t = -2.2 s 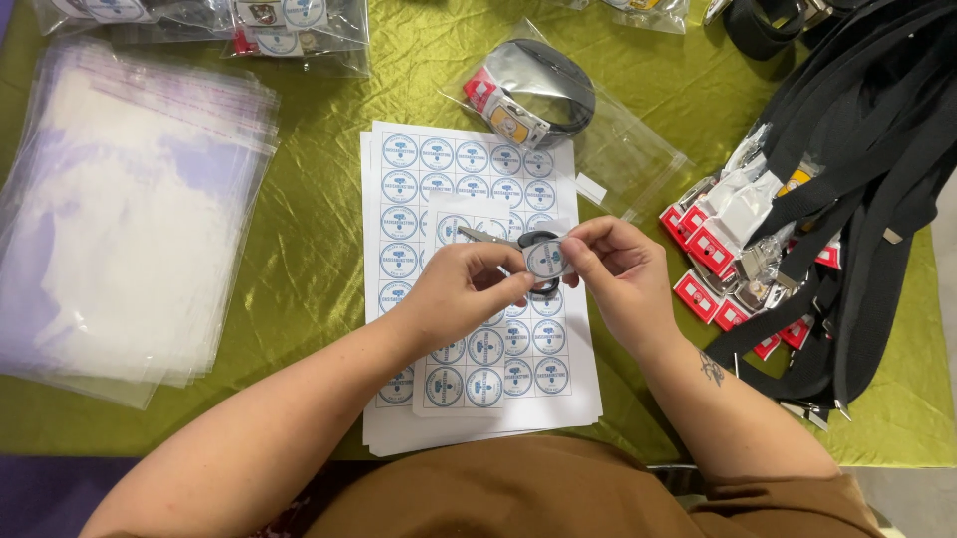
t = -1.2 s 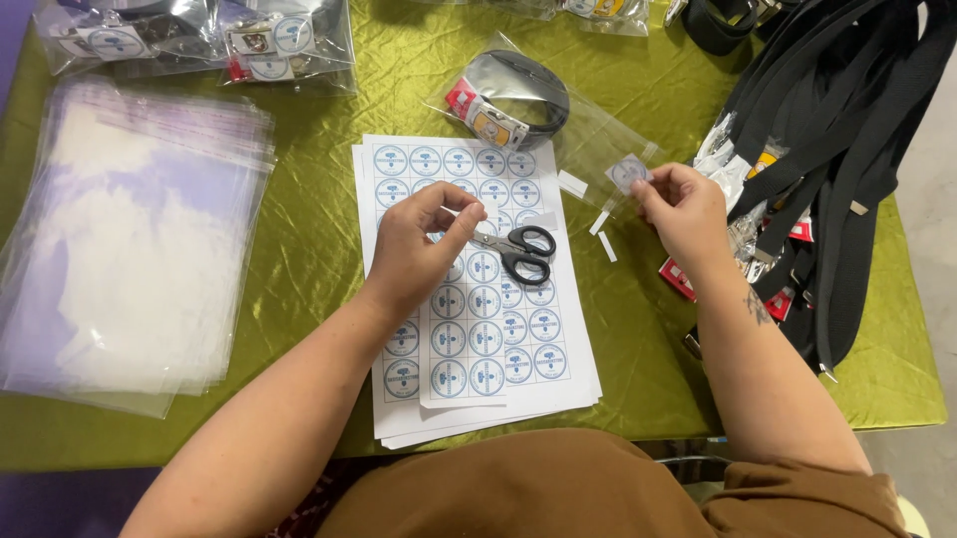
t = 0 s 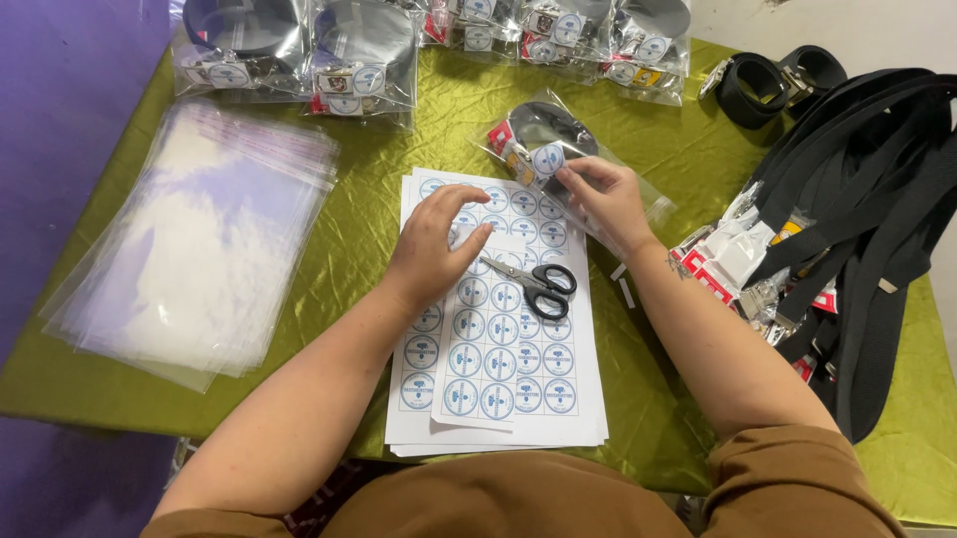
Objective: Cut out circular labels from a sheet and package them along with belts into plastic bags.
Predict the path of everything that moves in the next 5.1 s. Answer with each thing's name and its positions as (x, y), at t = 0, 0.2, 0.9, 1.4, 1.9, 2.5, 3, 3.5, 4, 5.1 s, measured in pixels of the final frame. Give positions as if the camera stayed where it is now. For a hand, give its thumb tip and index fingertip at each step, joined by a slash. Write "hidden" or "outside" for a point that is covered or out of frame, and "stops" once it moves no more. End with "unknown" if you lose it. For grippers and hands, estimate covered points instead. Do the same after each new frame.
cut-out white label with round blue logo: (547, 160) (555, 180) (539, 197) (536, 198) (531, 197) (533, 184) (525, 184) (525, 186) (520, 189) (505, 181)
clear plastic bag with coiled black belt: (553, 151) (548, 176) (542, 168) (543, 161) (540, 165) (541, 172) (533, 175) stops
left hand: (488, 225)/(489, 199) (497, 227)/(482, 178) (517, 249)/(499, 187) (517, 250)/(503, 189) (512, 255)/(502, 186) (507, 220)/(473, 159) (487, 213)/(474, 164) (504, 243)/(496, 184) (507, 248)/(494, 180) (508, 247)/(483, 171)
right hand: (555, 173)/(557, 167) (568, 193)/(571, 186) (547, 210)/(548, 193) (549, 204)/(549, 199) (544, 204)/(550, 182) (538, 197)/(543, 188) (532, 200)/(535, 187) (533, 196)/(524, 192) (532, 203)/(520, 191) (536, 222)/(523, 176)

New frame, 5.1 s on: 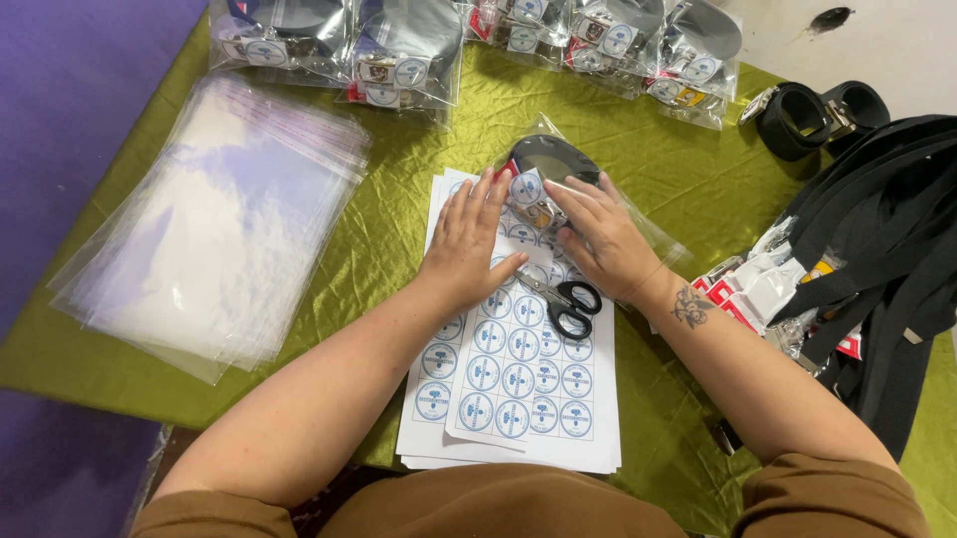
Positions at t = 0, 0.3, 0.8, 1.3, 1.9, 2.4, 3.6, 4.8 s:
clear plastic bag with coiled black belt: (555, 182) (558, 182) (553, 183) (560, 187) (585, 178) (593, 175) (537, 215) (519, 235)
left hand: (524, 255)/(508, 175) (524, 258)/(508, 177) (514, 246)/(487, 170) (505, 239)/(486, 185) (565, 274)/(568, 260) (516, 201)/(500, 148) (473, 170)/(475, 175) (454, 185)/(439, 219)
right hand: (556, 233)/(547, 185) (548, 229)/(532, 187) (560, 236)/(538, 201) (625, 235)/(596, 208) (672, 194)/(658, 205) (696, 174)/(695, 175) (612, 205)/(631, 191) (614, 228)/(593, 227)

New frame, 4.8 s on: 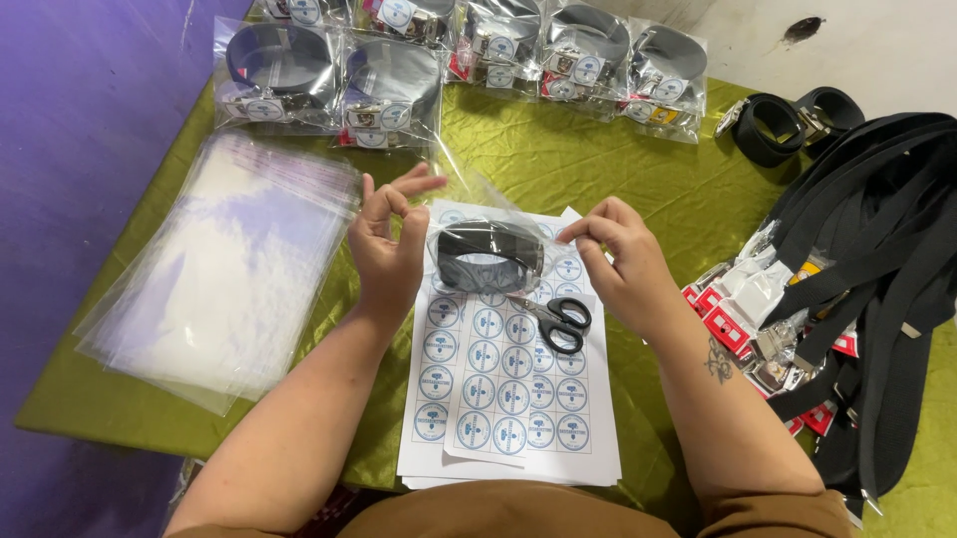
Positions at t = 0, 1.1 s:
clear plastic bag with coiled black belt: (490, 250) (503, 221)
left hand: (423, 208)/(412, 240) (436, 194)/(484, 190)
right hand: (582, 238)/(563, 238) (546, 241)/(536, 215)

